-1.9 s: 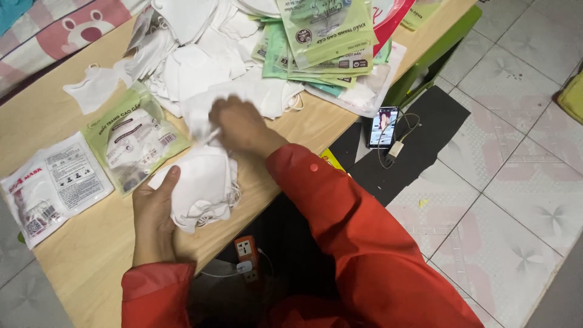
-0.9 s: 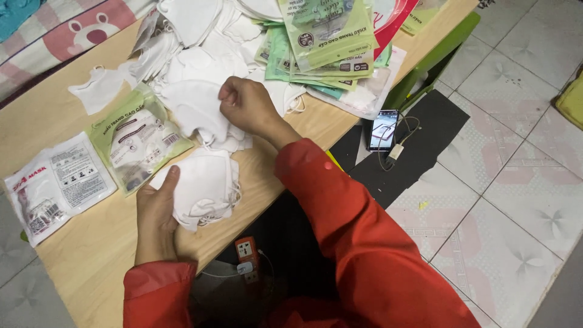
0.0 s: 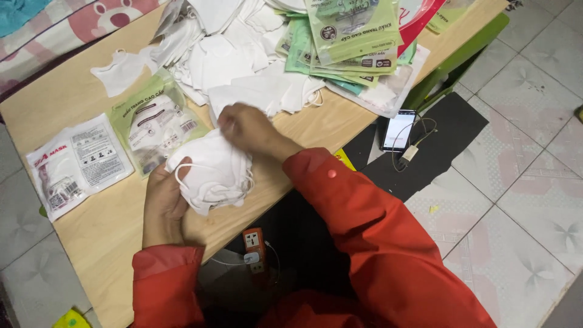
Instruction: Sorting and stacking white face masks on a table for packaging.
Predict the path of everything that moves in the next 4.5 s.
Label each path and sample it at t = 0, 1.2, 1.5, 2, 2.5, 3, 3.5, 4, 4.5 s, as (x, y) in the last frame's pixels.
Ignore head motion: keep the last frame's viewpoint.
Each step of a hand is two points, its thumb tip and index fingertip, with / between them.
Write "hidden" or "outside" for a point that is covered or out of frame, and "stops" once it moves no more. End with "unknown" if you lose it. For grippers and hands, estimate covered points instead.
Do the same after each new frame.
stack of white face masks: (217, 187) (224, 175) (232, 182) (230, 185) (232, 186) (238, 182) stops
white face mask: (208, 162) (222, 159) hidden hidden hidden hidden hidden hidden hidden
white face mask: (246, 97) (213, 81) (216, 164) (226, 163) (228, 164) hidden hidden hidden hidden
white face mask: hidden hidden hidden hidden (254, 33) (209, 156) (201, 148) (213, 150) (227, 152)
bunch of white face masks: hidden (246, 100) (246, 100) (246, 100) (246, 100) (246, 100) (249, 97) (267, 82) (282, 84)
left hand: (191, 160)/(191, 158) (202, 165)/(200, 151) (195, 152)/(198, 149) (199, 155)/(202, 153) (208, 153)/(211, 155) (179, 139)/(204, 139) (187, 150)/(184, 143) (207, 156)/(196, 144) (217, 160)/(209, 143)
right hand: (226, 131)/(222, 124) (242, 65)/(242, 60) (218, 142)/(218, 136) (291, 102)/(278, 61) (277, 61)/(275, 61) (241, 161)/(222, 155) (247, 116)/(252, 63) (279, 84)/(303, 48) (258, 109)/(251, 78)

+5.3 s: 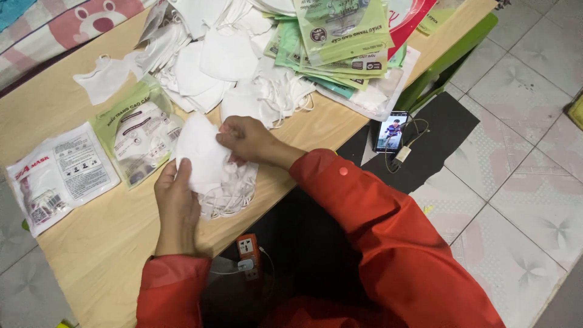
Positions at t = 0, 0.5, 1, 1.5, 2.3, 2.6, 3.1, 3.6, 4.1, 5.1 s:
white face mask: (202, 152) (217, 166) (219, 165) hidden hidden hidden hidden hidden hidden hidden
white face mask: (240, 103) (241, 112) (225, 93) (217, 158) (204, 147) hidden hidden hidden hidden hidden
white face mask: hidden hidden hidden (244, 111) (243, 86) (202, 139) (202, 150) (210, 159) hidden hidden
white face mask: hidden hidden hidden hidden hidden (252, 107) (249, 99) (245, 100) (205, 154) (205, 163)
white face mask: hidden hidden hidden hidden hidden hidden hidden hidden (257, 100) (220, 139)
left hand: (187, 159)/(189, 154) (201, 170)/(195, 159) (200, 160)/(204, 158) (193, 169)/(194, 170) (178, 165)/(156, 145) (183, 157)/(186, 149) (176, 165)/(170, 151) (187, 169)/(187, 156) (193, 161)/(197, 156) (175, 152)/(202, 156)
right hand: (218, 137)/(220, 138) (261, 113)/(257, 101) (246, 81)/(243, 83) (250, 112)/(245, 107) (241, 100)/(240, 94) (205, 159)/(205, 154) (256, 132)/(248, 123) (257, 108)/(249, 94) (217, 146)/(198, 128) (224, 143)/(217, 130)

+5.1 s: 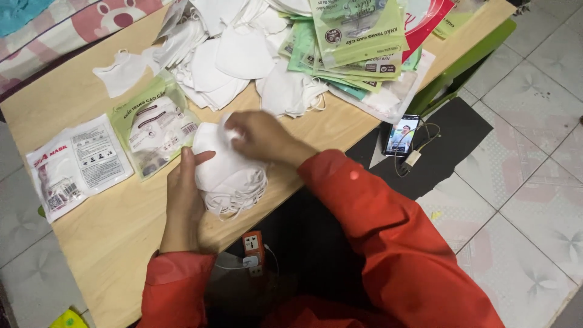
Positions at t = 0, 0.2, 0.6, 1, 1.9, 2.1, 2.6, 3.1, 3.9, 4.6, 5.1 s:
stack of white face masks: (233, 191) (233, 191) (233, 191) (233, 191) (233, 191) (233, 191) (231, 178) (266, 96) (241, 109) stops
white face mask: (230, 137) (213, 153) (216, 159) (215, 152) hidden hidden hidden hidden hidden hidden hidden
white face mask: (244, 53) (244, 53) (243, 55) (225, 40) (199, 150) (183, 148) (122, 150) (189, 154) (227, 161) (210, 154) hidden
white face mask: hidden hidden hidden hidden hidden hidden hidden hidden (262, 84) (228, 85) (202, 147)
left hand: (185, 148)/(211, 153) (207, 158)/(213, 159) (206, 168)/(205, 159) (200, 161)/(199, 165) (184, 163)/(182, 156) (201, 159)/(174, 143) (118, 164)/(85, 149) (173, 164)/(129, 144) (208, 156)/(198, 167) (191, 152)/(191, 162) (175, 146)/(176, 136)
right hand: (233, 141)/(227, 127) (213, 164)/(203, 143) (254, 95)/(251, 85) (243, 63)/(236, 49) (196, 146)/(189, 128) (188, 145)/(188, 126) (211, 186)/(216, 135) (253, 103)/(258, 54) (259, 97)/(279, 52) (255, 70)/(254, 63) (217, 141)/(224, 123)

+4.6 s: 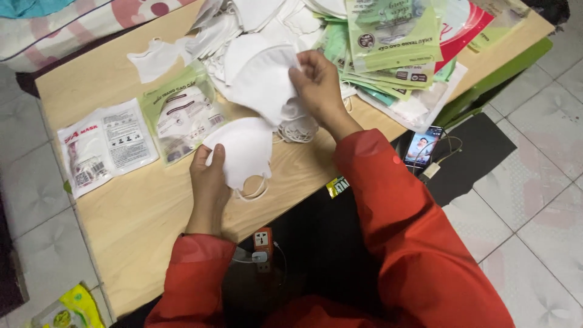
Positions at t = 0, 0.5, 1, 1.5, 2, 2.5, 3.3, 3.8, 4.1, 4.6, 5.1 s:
white face mask: (264, 82) (231, 141) (228, 138) (248, 149) hidden hidden hidden hidden hidden hidden hidden
white face mask: hidden (296, 93) (296, 93) (290, 94) (240, 148) (247, 149) hidden hidden hidden hidden hidden
white face mask: hidden hidden hidden hidden (294, 90) (286, 94) (281, 96) (245, 148) (250, 151) hidden hidden
white face mask: hidden hidden hidden hidden hidden hidden hidden (296, 84) (287, 94) (268, 100) (251, 152)
left hand: (219, 144)/(219, 154) (208, 137)/(208, 128) (233, 148)/(175, 132) (230, 155)/(209, 123) (224, 143)/(195, 131) (236, 152)/(239, 140) (232, 151)/(234, 142) (230, 146)/(229, 138) (237, 152)/(220, 131) (230, 140)/(232, 138) (238, 148)/(232, 140)
right hand: (292, 70)/(292, 63) (245, 136)/(253, 120) (229, 126)/(239, 109) (316, 76)/(316, 76) (254, 125)/(255, 120) (303, 94)/(308, 73) (297, 85)/(299, 75) (256, 108)/(261, 103) (301, 91)/(313, 79) (282, 88)/(291, 79) (295, 99)/(300, 74)

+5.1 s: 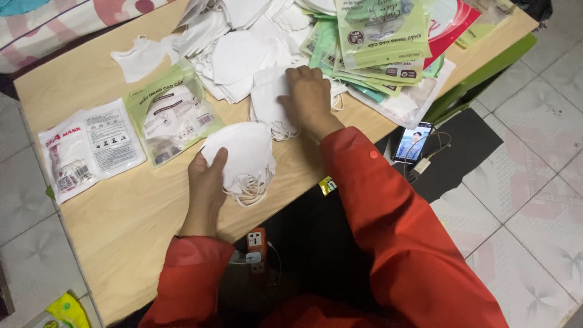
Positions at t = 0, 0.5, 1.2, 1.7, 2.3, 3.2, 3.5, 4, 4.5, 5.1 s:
white face mask: (272, 91) (263, 89) (243, 153) (245, 155) hidden hidden hidden hidden hidden hidden
white face mask: hidden hidden (275, 92) (274, 93) (241, 141) (249, 155) (248, 155) hidden hidden hidden
white face mask: hidden hidden hidden hidden (280, 88) (272, 92) (265, 90) (249, 155) (245, 155) hidden
white face mask: hidden hidden hidden hidden hidden hidden hidden (269, 91) (270, 87) (242, 154)
left hand: (227, 149)/(221, 141) (219, 152)/(220, 142) (229, 151)/(225, 141) (228, 154)/(227, 142) (187, 140)/(229, 138) (225, 155)/(227, 141) (224, 151)/(225, 141) (222, 149)/(225, 143) (218, 147)/(221, 142) (223, 152)/(194, 127)
right hand: (284, 99)/(288, 73) (276, 76)/(278, 68) (292, 97)/(302, 71) (285, 112)/(290, 92) (258, 134)/(253, 123) (289, 112)/(284, 100) (282, 99)/(278, 91) (276, 108)/(275, 95) (290, 85)/(293, 75) (251, 134)/(250, 109)

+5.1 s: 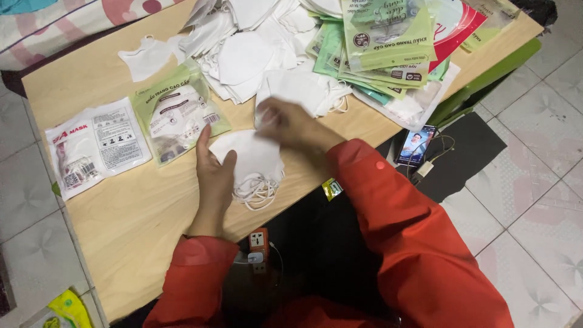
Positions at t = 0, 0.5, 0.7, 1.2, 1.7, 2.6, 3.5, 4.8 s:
white face mask: (284, 87) (283, 94) (289, 91) (249, 154) (250, 156) hidden hidden hidden
white face mask: hidden hidden hidden (282, 86) (275, 94) (250, 154) hidden hidden
white face mask: hidden hidden hidden hidden hidden (283, 94) (245, 156) hidden
white face mask: hidden hidden hidden hidden hidden hidden (282, 92) (252, 156)
left hand: (229, 152)/(201, 127) (235, 158)/(243, 147) (232, 154)/(238, 144) (235, 150)/(232, 143) (240, 161)/(244, 146) (230, 149)/(228, 144) (231, 152)/(192, 124) (234, 149)/(231, 146)
right hand: (257, 135)/(256, 110) (308, 97)/(312, 86) (308, 78)/(311, 62) (262, 127)/(262, 111) (297, 85)/(297, 77) (302, 101)/(306, 87) (291, 98)/(296, 81) (300, 101)/(309, 70)

